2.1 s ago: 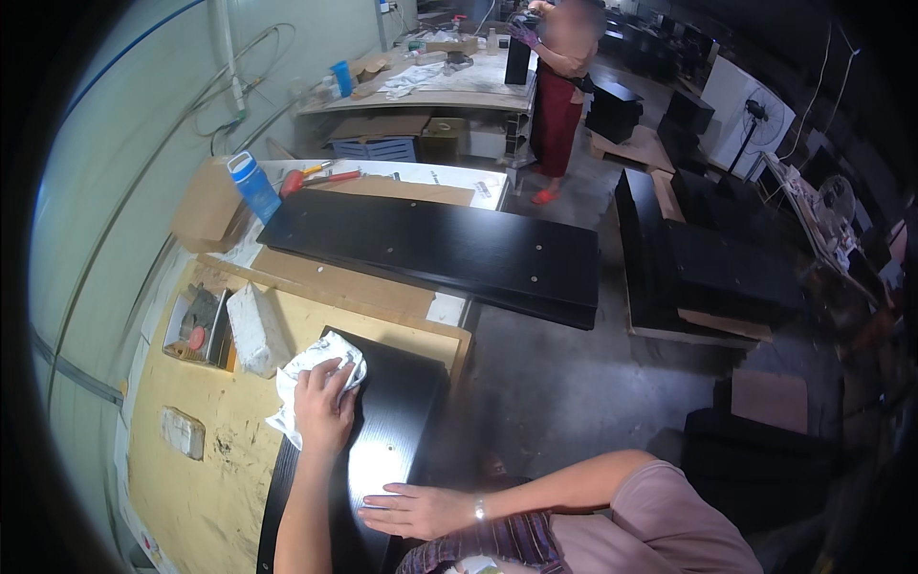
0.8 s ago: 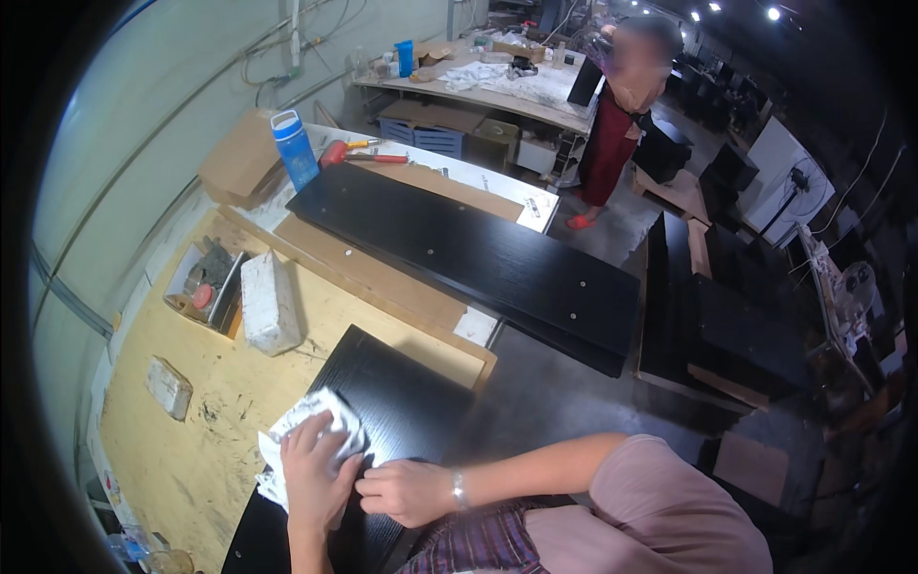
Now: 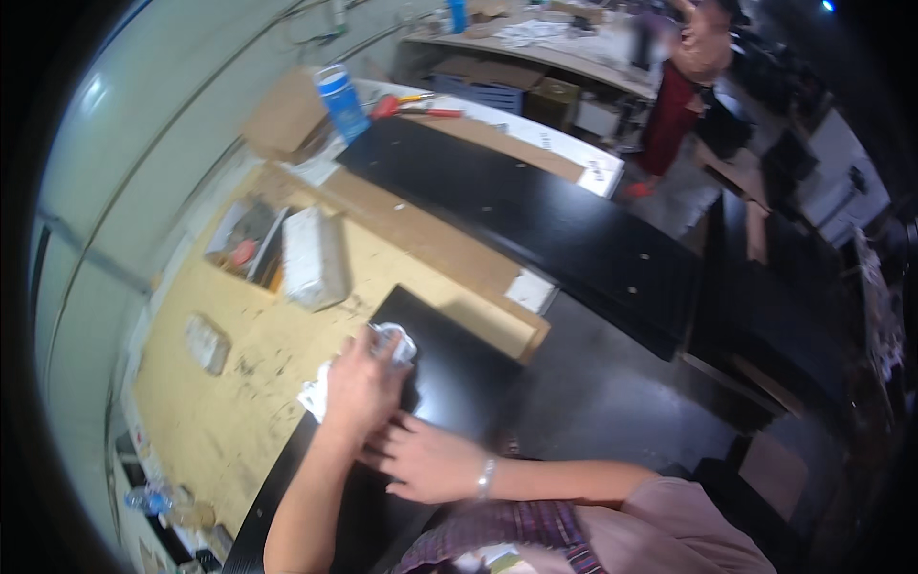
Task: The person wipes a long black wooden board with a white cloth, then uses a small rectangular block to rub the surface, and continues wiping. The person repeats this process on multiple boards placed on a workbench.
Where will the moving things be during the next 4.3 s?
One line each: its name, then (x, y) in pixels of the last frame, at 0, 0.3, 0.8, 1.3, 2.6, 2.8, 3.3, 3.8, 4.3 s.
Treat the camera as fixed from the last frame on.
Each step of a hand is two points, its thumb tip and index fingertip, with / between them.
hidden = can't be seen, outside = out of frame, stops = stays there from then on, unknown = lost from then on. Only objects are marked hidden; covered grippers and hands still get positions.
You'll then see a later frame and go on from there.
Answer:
white cloth: (353, 370) (350, 344) (351, 356) (356, 340) (426, 370) (342, 335) (287, 351) (262, 470) (255, 561)
left hand: (402, 372)/(396, 338) (388, 321)/(381, 296) (398, 354)/(397, 325) (393, 333)/(396, 308) (478, 386)/(494, 358) (380, 327)/(376, 310) (313, 338)/(303, 324) (288, 442)/(271, 441) (255, 524)/(241, 520)
right hand: (390, 490)/(361, 452) (389, 491)/(357, 456) (389, 485)/(361, 449) (382, 488)/(356, 452) (374, 484)/(351, 452) (382, 486)/(356, 447) (389, 486)/(362, 450) (410, 474)/(373, 443) (424, 451)/(378, 426)

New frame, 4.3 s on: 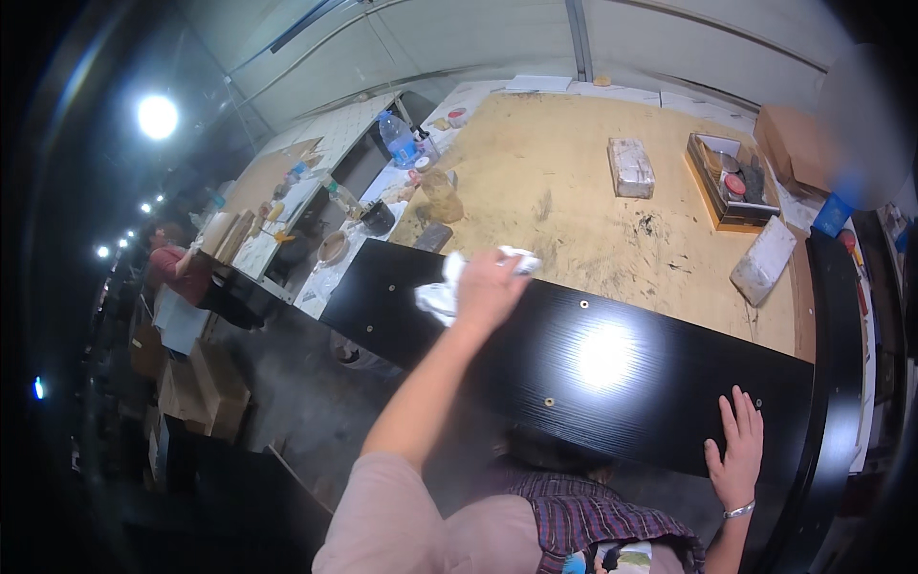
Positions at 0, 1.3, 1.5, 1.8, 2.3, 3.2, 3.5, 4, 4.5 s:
white cloth: (466, 284) (297, 254) (373, 258) (528, 277) (575, 288) (443, 297) (535, 295) (633, 302) (510, 282)
long black wooden board: (567, 359) (544, 384) (553, 369) (563, 360) stops
left hand: (523, 280)/(518, 261) (300, 240)/(304, 233) (382, 250)/(386, 236) (558, 320)/(581, 301) (608, 325)/(626, 313) (467, 321)/(479, 298) (563, 346)/(586, 319) (664, 346)/(682, 327) (542, 295)/(550, 275)
right hand: (711, 444)/(725, 399) (542, 443)/(542, 414) (544, 430)/(543, 397) (510, 433)/(535, 370) (535, 409)/(535, 367) (652, 363)/(662, 349) (627, 420)/(646, 384) (618, 419)/(643, 380) (606, 425)/(636, 378)

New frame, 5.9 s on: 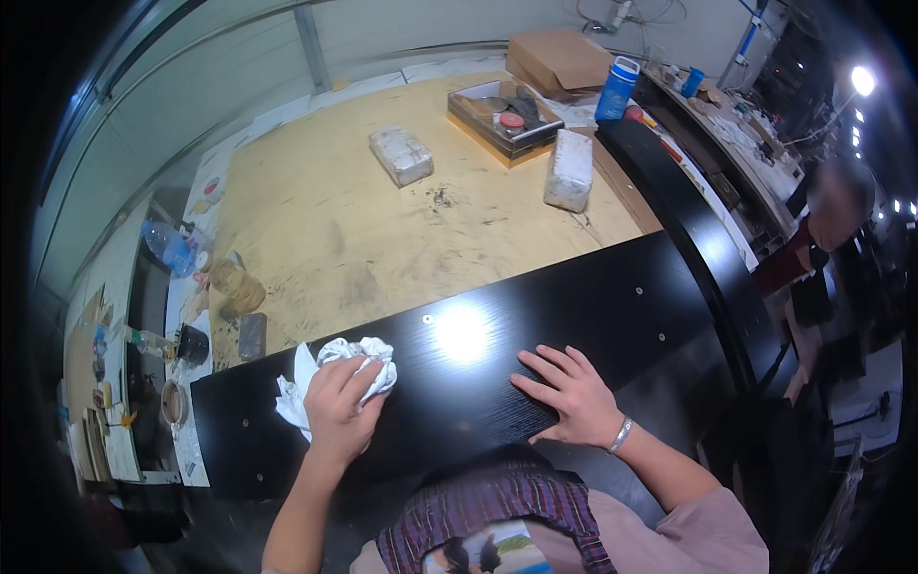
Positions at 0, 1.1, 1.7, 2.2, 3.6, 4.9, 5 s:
white cloth: (333, 379) (353, 400) (353, 400) (354, 391) (348, 392) (501, 285) (489, 290)
small rectangular rubbing block: hidden (219, 442) (285, 369) (449, 274) (579, 247) (637, 238) (633, 238)
left hand: (381, 394)/(378, 366) (225, 459)/(211, 448) (289, 407)/(262, 359) (390, 432)/(381, 386) (382, 433)/(374, 387) (549, 299)/(547, 270) (541, 300)/(541, 271)
right hand: (534, 435)/(515, 377) (502, 392)/(491, 370) (281, 393)/(283, 364) (456, 290)/(457, 265) (580, 254)/(584, 252) (634, 244)/(631, 245) (632, 244)/(630, 245)

